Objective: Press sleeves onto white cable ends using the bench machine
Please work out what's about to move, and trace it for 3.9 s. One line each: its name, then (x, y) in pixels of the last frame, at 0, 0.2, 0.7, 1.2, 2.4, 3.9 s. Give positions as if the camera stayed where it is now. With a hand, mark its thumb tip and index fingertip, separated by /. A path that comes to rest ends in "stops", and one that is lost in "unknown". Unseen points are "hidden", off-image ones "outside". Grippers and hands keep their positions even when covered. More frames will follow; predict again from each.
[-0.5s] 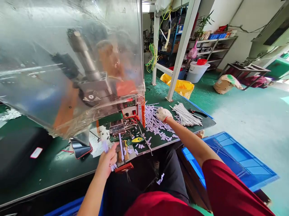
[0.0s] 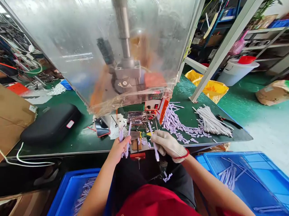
bunch of short white cables: (121, 141) (113, 147) (111, 150) (117, 148) (124, 140) (112, 150)
short white cable: (129, 139) (120, 144) (117, 147) (131, 146) hidden hidden
short white cable: (154, 142) (139, 139) (137, 136) (136, 136) (131, 138) hidden
left hand: (131, 136)/(129, 143) (121, 139)/(121, 147) (119, 142)/(118, 151) (129, 150)/(123, 155) (133, 133)/(131, 140) (122, 144)/(123, 148)
right hand: (151, 136)/(155, 142) (137, 132)/(140, 138) (135, 131)/(137, 136) (137, 140)/(138, 142) (167, 117)/(168, 120) (136, 130)/(137, 136)

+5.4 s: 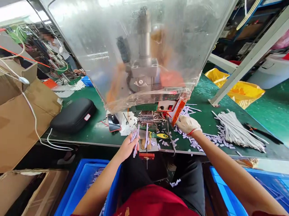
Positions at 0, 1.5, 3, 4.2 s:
bunch of short white cables: (135, 140) (117, 151) (133, 146) (132, 161)
short white cable: (147, 136) (124, 147) hidden hidden
short white cable: hidden (150, 137) (149, 136) (143, 157)
left hand: (140, 137)/(140, 138) (125, 143)/(126, 148) (139, 146)/(137, 154) (139, 163)/(133, 170)
right hand: (175, 119)/(179, 122) (149, 129)/(150, 135) (159, 126)/(159, 131) (170, 140)/(170, 152)

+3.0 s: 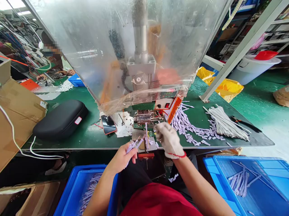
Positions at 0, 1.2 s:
bunch of short white cables: (131, 148) (132, 164)
short white cable: (147, 136) (143, 158)
left hand: (138, 147)/(136, 156) (139, 165)/(133, 174)
right hand: (157, 125)/(157, 130) (169, 139)/(170, 150)

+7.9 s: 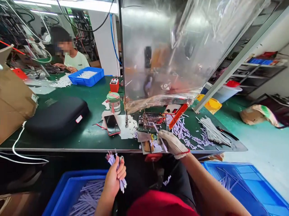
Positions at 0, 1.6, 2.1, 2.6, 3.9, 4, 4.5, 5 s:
bunch of short white cables: (116, 170) (139, 138) (143, 136) (146, 134) (131, 147) (134, 146) (148, 151) (141, 143)
short white cable: hidden hidden hidden (206, 123) (152, 138) stops
left hand: (120, 156)/(123, 161) (145, 135)/(145, 138) unknown
right hand: (158, 131)/(159, 139) (153, 130)/(152, 137) (184, 123)/(186, 127) (205, 118)/(202, 119) (153, 131)/(154, 135) (156, 132)/(156, 133) (179, 145)/(182, 152) (178, 116)/(178, 116)

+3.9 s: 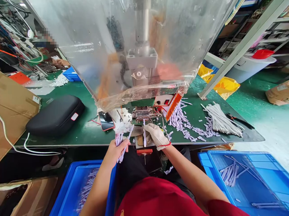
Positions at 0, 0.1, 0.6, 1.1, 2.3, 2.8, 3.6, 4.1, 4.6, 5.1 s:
bunch of short white cables: (119, 145) (121, 143) (134, 149) (130, 140) (122, 138) (116, 145) (127, 137) (116, 139) (134, 133) (119, 141)
short white cable: hidden hidden hidden hidden (181, 133) (145, 132) (144, 132) (144, 132) (139, 132) (126, 136)
left hand: (129, 139)/(129, 145) (132, 140)/(129, 148) (135, 155)/(131, 154) (138, 130)/(135, 135) (130, 132)/(129, 137) (123, 136)/(122, 142) (136, 141)/(131, 145) (127, 132)/(124, 136) (143, 129)/(142, 134) (127, 135)/(126, 141)
right hand: (144, 126)/(146, 130) (145, 128)/(147, 128) (166, 145)/(169, 152) (177, 106)/(179, 106) (178, 123)/(178, 129) (143, 126)/(145, 132) (146, 133)/(147, 131) (180, 121)/(182, 126) unknown

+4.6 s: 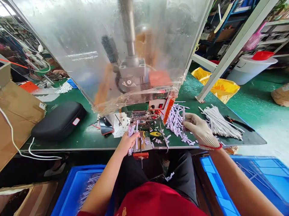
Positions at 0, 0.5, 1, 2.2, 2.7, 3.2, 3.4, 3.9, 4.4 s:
bunch of short white cables: (131, 137) (117, 144) (117, 148) (128, 142) (130, 141) (108, 155) (114, 152) (114, 152) (115, 150)
short white cable: (137, 136) (124, 139) (125, 140) hidden hidden hidden hidden hidden hidden
short white cable: hidden (143, 136) (141, 137) (141, 137) (135, 138) (115, 150) (121, 147) (120, 148) (124, 144)
short white cable: hidden hidden hidden hidden hidden hidden (147, 139) (140, 135) (139, 137)
left hand: (140, 132)/(139, 137) (124, 138)/(124, 145) (124, 140)/(124, 147) (138, 135)/(136, 137) (137, 136)/(136, 139) (117, 143)/(119, 148) (120, 142)/(122, 147) (121, 142)/(122, 148) (125, 143)/(125, 149)

